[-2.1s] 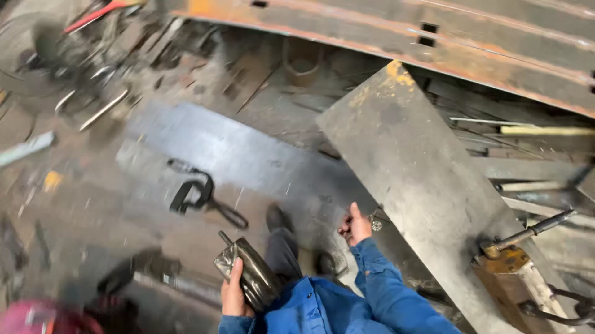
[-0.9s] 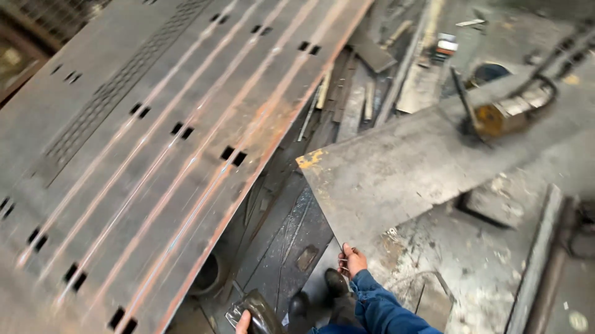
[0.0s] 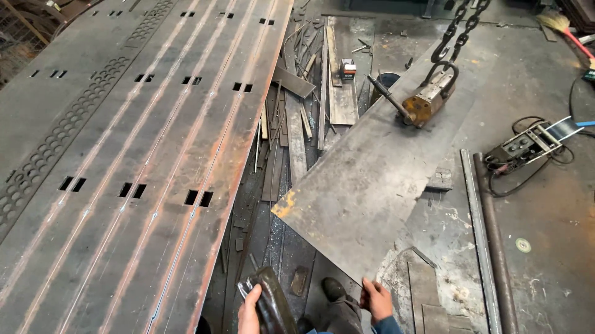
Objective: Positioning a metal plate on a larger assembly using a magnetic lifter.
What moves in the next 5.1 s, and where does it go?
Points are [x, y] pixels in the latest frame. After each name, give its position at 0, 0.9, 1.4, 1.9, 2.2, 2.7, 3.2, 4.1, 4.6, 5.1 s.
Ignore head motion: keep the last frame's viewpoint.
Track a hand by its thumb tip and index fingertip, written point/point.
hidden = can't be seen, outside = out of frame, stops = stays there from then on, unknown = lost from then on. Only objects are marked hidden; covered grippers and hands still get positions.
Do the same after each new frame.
long steel plate with yellow paint marks: [404, 139] [391, 171] [396, 153] [399, 145] [404, 140] [405, 147] [406, 153] [392, 171] [376, 161] [389, 159]
plastic-wrapped crane remote control: [270, 302] [256, 269] [273, 256] [275, 254] [275, 261] [264, 269] [267, 265] [277, 250] [276, 253] [271, 254]
yellow magnetic lifter with lever: [428, 98] [433, 97] [421, 91] [426, 84] [424, 80] [428, 79] [430, 78] [399, 84] [378, 81] [384, 78]
left hand: [256, 286]/[266, 288] [244, 258]/[254, 250] [265, 258]/[261, 235] [273, 258]/[263, 234] [279, 261]/[267, 238] [267, 265]/[259, 246] [269, 260]/[264, 241] [283, 255]/[266, 223] [277, 255]/[269, 229] [271, 254]/[266, 231]
right hand: [364, 280]/[364, 288] [383, 320]/[380, 325] [396, 296]/[394, 305] [401, 273]/[400, 281] [409, 269]/[406, 272] unknown

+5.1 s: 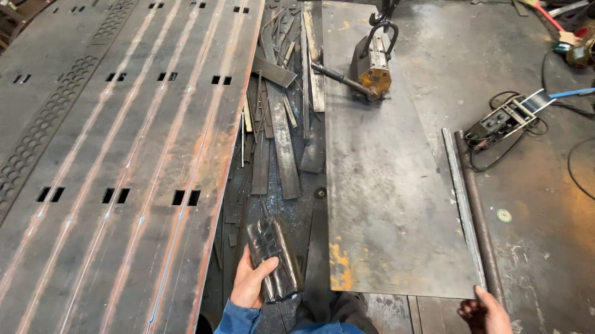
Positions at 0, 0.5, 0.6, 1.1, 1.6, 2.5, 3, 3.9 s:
long steel plate with yellow paint marks: [383, 148] [418, 155] [425, 159] [465, 161] [516, 148] outside outside [564, 209]
plastic-wrapped crane remote control: [274, 259] [277, 249] [286, 242] [308, 205] [334, 177] [460, 141] [498, 126] [499, 124]
yellow magnetic lifter with lever: [371, 67] [402, 66] [409, 67] [448, 66] [524, 66] outside outside outside
left hand: [274, 259]/[267, 236] [277, 248]/[273, 231] [285, 241]/[282, 224] [310, 208]/[309, 191] [336, 175]/[341, 165] [460, 139]/[458, 131] [496, 127]/[495, 115] [497, 120]/[501, 112]
right hand: [477, 286]/[477, 300] [507, 312]/[493, 318] [496, 319]/[486, 326] [532, 331]/[522, 330] [556, 327]/[540, 331] [591, 307]/[572, 309] [574, 310]/[559, 310] outside

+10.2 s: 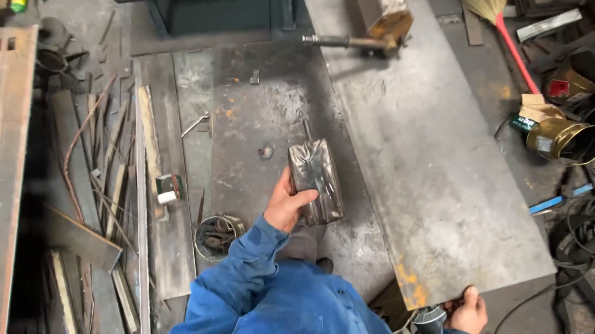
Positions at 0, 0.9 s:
long steel plate with yellow paint marks: [418, 130] [423, 95]
plastic-wrapped crane remote control: [316, 182] [319, 159]
yellow magnetic lifter with lever: [386, 17] outside
left hand: [314, 193]/[308, 160] [323, 160]/[319, 135]
right hand: [472, 288]/[461, 291] [456, 235]/[447, 241]

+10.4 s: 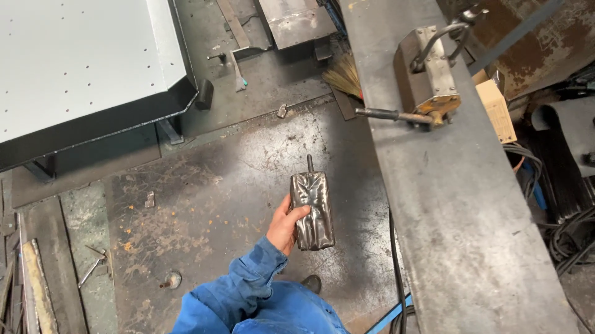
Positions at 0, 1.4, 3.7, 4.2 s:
plastic-wrapped crane remote control: [312, 211] [277, 184] [302, 68] [303, 60]
left hand: [306, 208]/[307, 191] [271, 183]/[270, 164] [298, 63]/[298, 60] [299, 56]/[300, 52]

